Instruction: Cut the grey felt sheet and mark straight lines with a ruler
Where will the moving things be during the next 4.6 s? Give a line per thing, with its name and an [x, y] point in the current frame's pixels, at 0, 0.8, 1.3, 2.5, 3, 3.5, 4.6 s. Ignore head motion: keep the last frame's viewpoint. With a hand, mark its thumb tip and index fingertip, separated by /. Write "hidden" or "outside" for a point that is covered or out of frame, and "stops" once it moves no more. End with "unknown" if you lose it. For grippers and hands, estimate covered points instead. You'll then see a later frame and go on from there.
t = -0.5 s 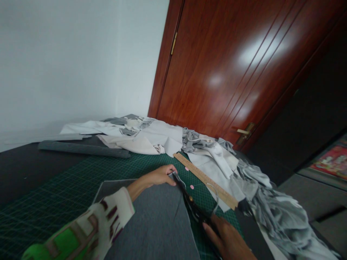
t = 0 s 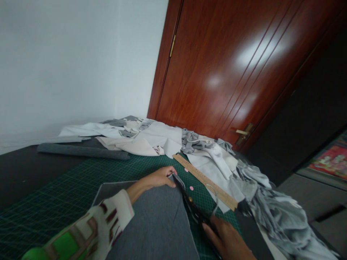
black scissors: [192, 204] [193, 205] [193, 205] [202, 197] [200, 183] [191, 179] [183, 180]
left hand: [175, 188]/[176, 176] [174, 188]/[176, 176] [174, 189]/[176, 177] [176, 190]/[177, 179] [178, 188]/[176, 180] [179, 185]/[178, 183] [178, 183]/[177, 186]
right hand: [204, 225]/[206, 232] [205, 224]/[205, 231] [203, 223]/[205, 234] [210, 217]/[211, 226] [209, 193]/[210, 191] [202, 186]/[206, 185] [190, 184]/[193, 180]

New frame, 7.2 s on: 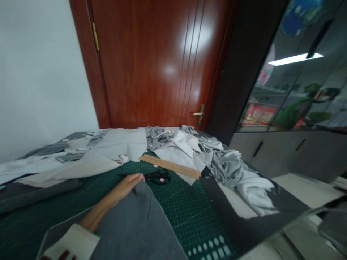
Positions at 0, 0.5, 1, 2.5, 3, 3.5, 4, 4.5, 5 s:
grey felt sheet: [127, 231] [117, 212] [119, 213] hidden [161, 220] [153, 236] [146, 239] [146, 237] [151, 224]
left hand: [147, 176]/[143, 184] [138, 177]/[133, 179] [153, 141]/[138, 144] unknown

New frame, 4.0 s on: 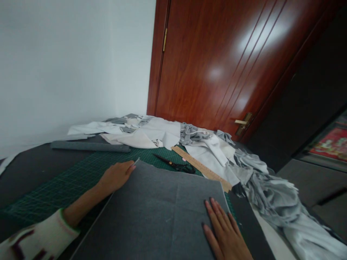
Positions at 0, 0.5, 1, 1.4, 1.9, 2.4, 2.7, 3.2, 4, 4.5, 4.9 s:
grey felt sheet: [160, 217] [160, 214] [167, 206] stops
black scissors: [177, 166] [177, 166] [177, 166] [177, 166] [177, 166] [177, 166] [177, 166] [177, 166] [177, 166] [178, 167] [189, 159]
wooden ruler: [202, 167] [202, 167] [202, 167] [202, 167] [196, 164] [190, 159] [195, 161] [202, 165] [193, 164] stops
wooden ruler: [200, 169] [200, 169] [200, 169] [200, 169] [193, 165] [188, 159] [191, 163] [198, 166] [188, 161] stops
left hand: [133, 166]/[133, 170] [132, 166]/[130, 171] [136, 166]/[135, 160] [178, 218]/[183, 189] [181, 217]/[185, 189] [179, 216]/[185, 190] [178, 216]/[184, 189] [177, 215]/[183, 190] [177, 201]/[186, 192] [180, 216]/[185, 191] [179, 217]/[184, 191]
right hand: [209, 231]/[205, 210] [178, 232]/[181, 205] unknown

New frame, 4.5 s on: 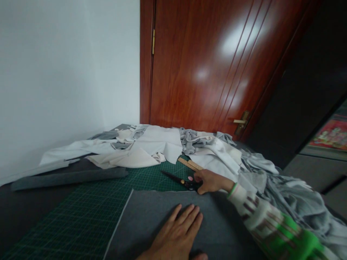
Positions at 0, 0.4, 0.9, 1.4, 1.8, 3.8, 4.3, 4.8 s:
black scissors: [187, 183] [197, 171] [215, 170] [219, 171] stops
pink tailor's chalk: [190, 178] [190, 178] [190, 178] [190, 178] hidden [203, 206] [215, 213] [225, 211]
right hand: [200, 193]/[198, 185] [209, 177]/[205, 171] [222, 174]/[219, 171] [203, 178]/[198, 175] [191, 177]/[190, 177] [203, 212]/[203, 209] [217, 216]/[214, 217] [223, 202]/[223, 208]

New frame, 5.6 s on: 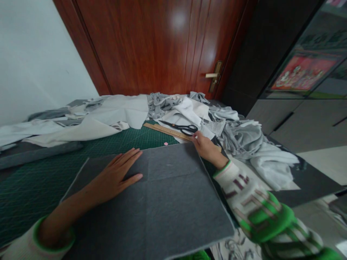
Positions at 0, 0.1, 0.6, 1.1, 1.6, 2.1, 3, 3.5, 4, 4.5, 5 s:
wooden ruler: [179, 134] [180, 135] [183, 137] [186, 130] [145, 168] [139, 168] [134, 161] [135, 161] [137, 159] stops
left hand: [141, 175]/[141, 153] [141, 175]/[142, 153] [140, 175]/[143, 154] [145, 182]/[151, 159] [148, 188]/[155, 164] [151, 189]/[155, 166] [149, 182]/[147, 160] [149, 183]/[147, 161] unknown
right hand: [193, 139]/[191, 138] [195, 140]/[195, 138] [198, 147]/[200, 145] [204, 139]/[206, 143] [169, 162]/[175, 164] [167, 165]/[169, 159] [161, 159]/[162, 155] [160, 158]/[162, 155] [160, 156]/[162, 154] [170, 155]/[171, 152] [173, 155]/[174, 153]

